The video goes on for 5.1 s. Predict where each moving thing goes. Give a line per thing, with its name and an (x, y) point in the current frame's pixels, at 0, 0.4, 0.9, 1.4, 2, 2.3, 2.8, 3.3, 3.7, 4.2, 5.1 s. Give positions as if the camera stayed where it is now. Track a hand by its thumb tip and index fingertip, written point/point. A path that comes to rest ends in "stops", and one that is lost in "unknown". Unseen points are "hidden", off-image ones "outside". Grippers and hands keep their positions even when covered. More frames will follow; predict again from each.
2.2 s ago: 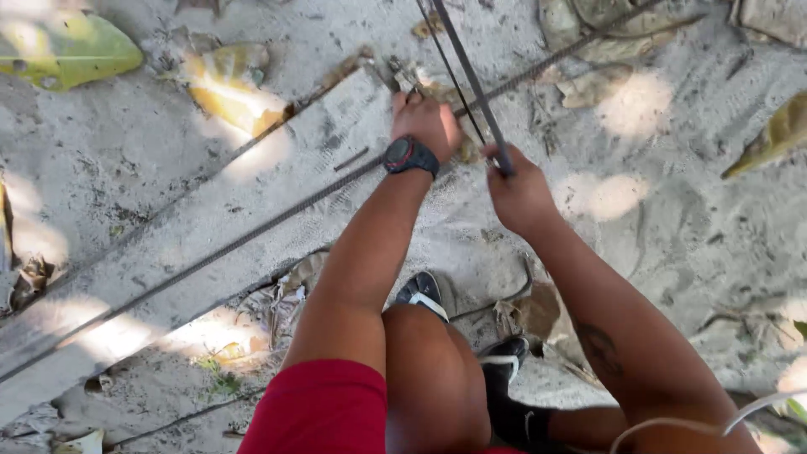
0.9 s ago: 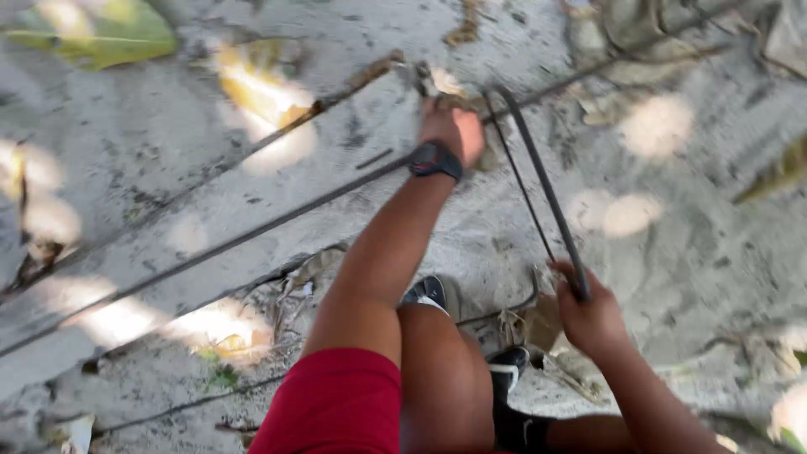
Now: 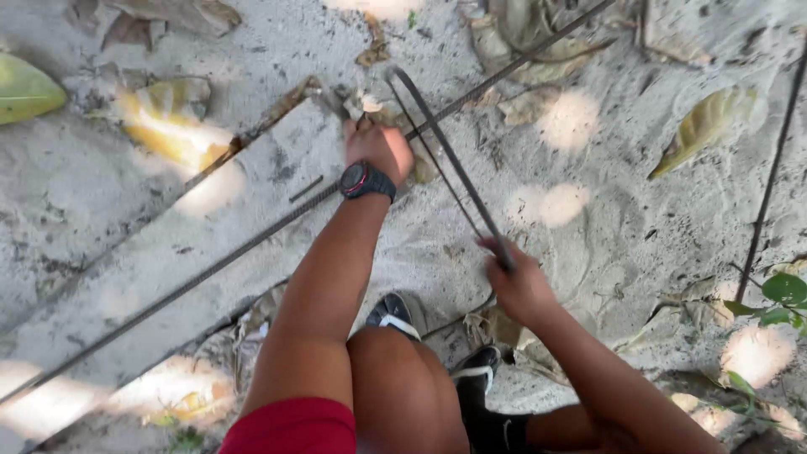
hacksaw: (448, 166) (414, 96) (398, 95) (416, 99) (422, 113) (436, 156) (450, 160) (452, 170) (468, 205) (453, 193) (425, 118)
left hand: (393, 136)/(390, 144) (394, 132)/(393, 143) (400, 142)/(387, 148) (400, 134)/(395, 145) (409, 136)/(395, 142) (398, 135)/(389, 144) (398, 127)/(395, 138) (405, 141)/(390, 154) (402, 137)/(393, 156) (394, 140)/(390, 163) (398, 135)/(392, 147)
right hand: (491, 262)/(477, 245) (437, 173)/(430, 160) (430, 171)/(420, 157) (461, 179)/(449, 174) (453, 191)/(440, 177) (478, 247)/(473, 246) (497, 259)/(488, 245) (494, 263)/(489, 249) (506, 291)/(496, 280) (495, 287)/(485, 270) (452, 192)/(440, 173)

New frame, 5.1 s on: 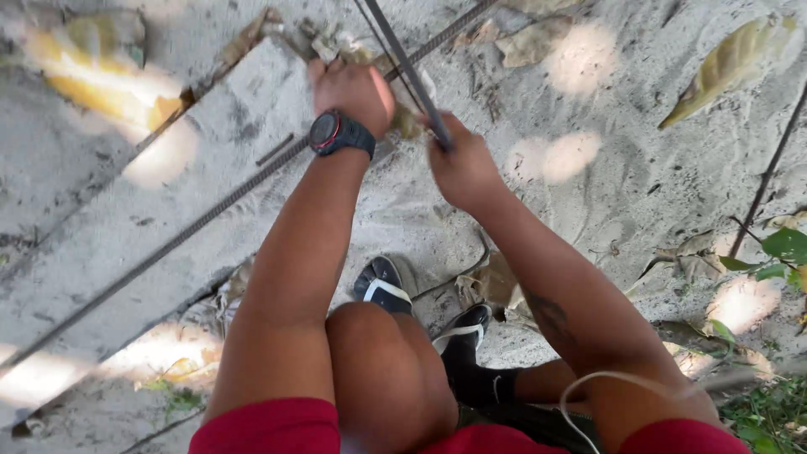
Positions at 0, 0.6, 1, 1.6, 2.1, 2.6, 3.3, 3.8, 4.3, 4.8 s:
hacksaw: (401, 57) (419, 93) (390, 54) (406, 87) (410, 67) (389, 49) (445, 151) (439, 121) (422, 113) (430, 98)
left hand: (374, 79)/(369, 94) (374, 93)/(368, 111) (385, 89)/(367, 101) (383, 91)/(362, 117) (370, 82)/(365, 101) (372, 79)/(362, 101) (374, 78)/(359, 94) (380, 74)/(365, 90) (378, 81)/(364, 100) (386, 98)/(369, 82)
right hand: (434, 144)/(420, 122) (465, 202)/(455, 180) (428, 140)/(422, 109) (454, 191)/(447, 166) (442, 162)/(433, 146) (429, 141)/(414, 120) (492, 252)/(479, 232) (490, 230)/(477, 209) (472, 221)/(464, 201) (474, 203)/(469, 195)

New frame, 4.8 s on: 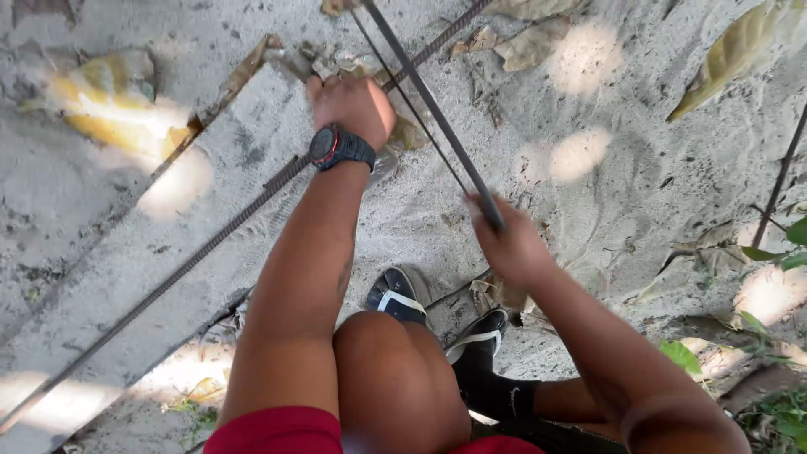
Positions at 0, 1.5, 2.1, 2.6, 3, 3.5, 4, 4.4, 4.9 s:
hacksaw: (422, 111) (392, 65) (421, 113) (394, 89) (378, 56) (373, 58) (387, 68) (418, 120) (427, 131)
left hand: (381, 114)/(362, 99) (362, 77)/(367, 112) (370, 97)/(365, 110) (377, 108)/(360, 117) (363, 101)/(357, 124) (370, 101)/(355, 124) (387, 95)/(353, 111) (367, 88)/(355, 116) (359, 87)/(354, 112)
right hand: (474, 212)/(469, 204) (430, 148)/(420, 138) (475, 224)/(465, 206) (449, 195)/(446, 190) (413, 148)/(403, 131) (420, 145)/(402, 130) (416, 138)/(399, 120) (471, 216)/(460, 200) (481, 228)/(476, 215)

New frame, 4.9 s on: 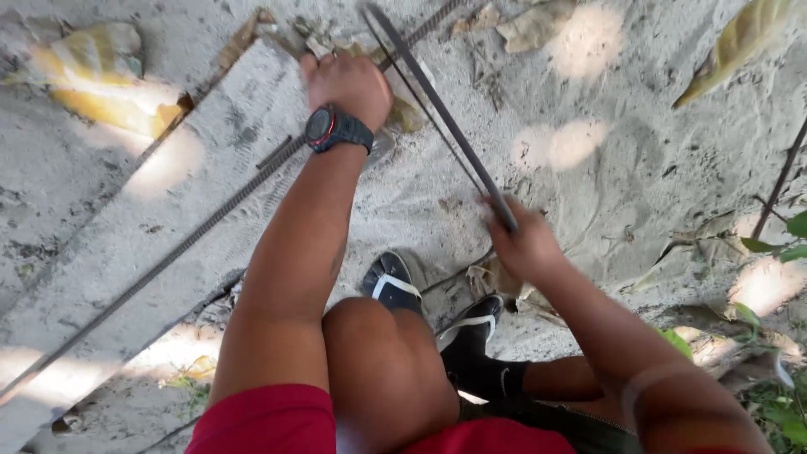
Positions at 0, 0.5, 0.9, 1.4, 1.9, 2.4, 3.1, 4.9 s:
hacksaw: (436, 116) (444, 124) (446, 131) (441, 126) (423, 109) (390, 15) (515, 47) (636, 84)
long steel rebar rod: (301, 141) (302, 140) (298, 138) (302, 139) (295, 143) (296, 138) (291, 141) (362, 151)
left hand: (366, 67)/(360, 93) (378, 69)/(360, 84) (371, 66)/(358, 91) (380, 66)/(362, 99) (368, 68)/(353, 89) (366, 62)/(353, 72) (393, 71)/(372, 72) (374, 63)/(384, 81)
right hand: (488, 218)/(483, 204) (497, 225)/(489, 209) (497, 238)/(486, 221) (490, 230)/(478, 213) (477, 217)/(464, 197) (430, 93)/(420, 71) (562, 188)/(559, 169) (600, 170)/(612, 145)

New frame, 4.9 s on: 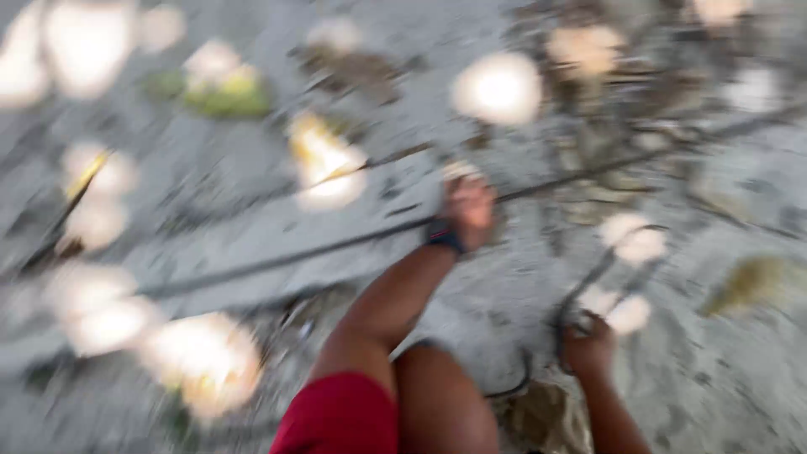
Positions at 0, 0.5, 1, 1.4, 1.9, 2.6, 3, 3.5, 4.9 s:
long steel rebar rod: (422, 223) (315, 241) (349, 245) (418, 220) (432, 215) (464, 211) (468, 198) (473, 189) (130, 246)
left hand: (457, 178)/(458, 188) (438, 225)/(439, 197) (453, 261)/(431, 214) (425, 249)/(411, 196) (421, 242)/(401, 191) (482, 195)/(470, 165) (485, 186)/(475, 157) (486, 187)/(480, 153) (261, 290)/(241, 269)

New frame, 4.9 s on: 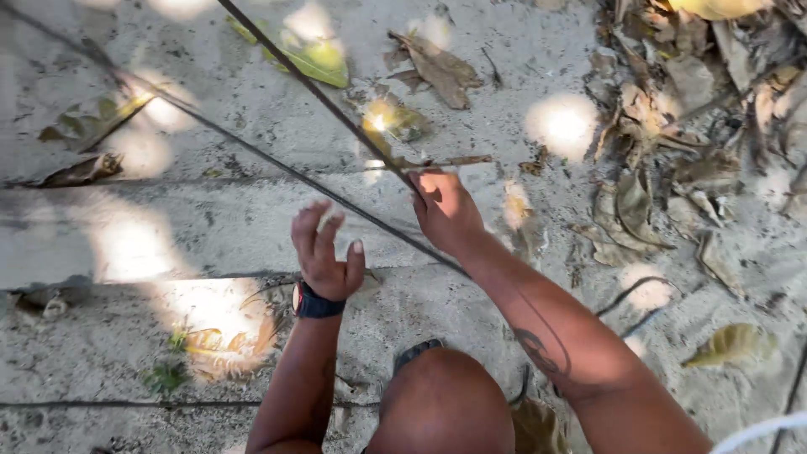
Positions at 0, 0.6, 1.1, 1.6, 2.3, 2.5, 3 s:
long steel rebar rod: (258, 154) (317, 196) (353, 180) (516, 229) (527, 235) (514, 230) (504, 230)
steel rebar piece: (322, 98) (332, 203) (386, 205) (506, 232) (508, 236) (501, 232) (494, 236)
left hand: (357, 238)/(345, 212) (375, 255)/(416, 264) (455, 273)/(441, 254) (584, 285)/(571, 277) (577, 293)/(579, 285) (577, 291)/(583, 285) (580, 299)/(566, 288)
right hand: (414, 197)/(414, 186) (398, 253)/(396, 224) (475, 268)/(468, 264) outside outside/(767, 396) (775, 394)/(777, 380) (592, 316)/(610, 326)

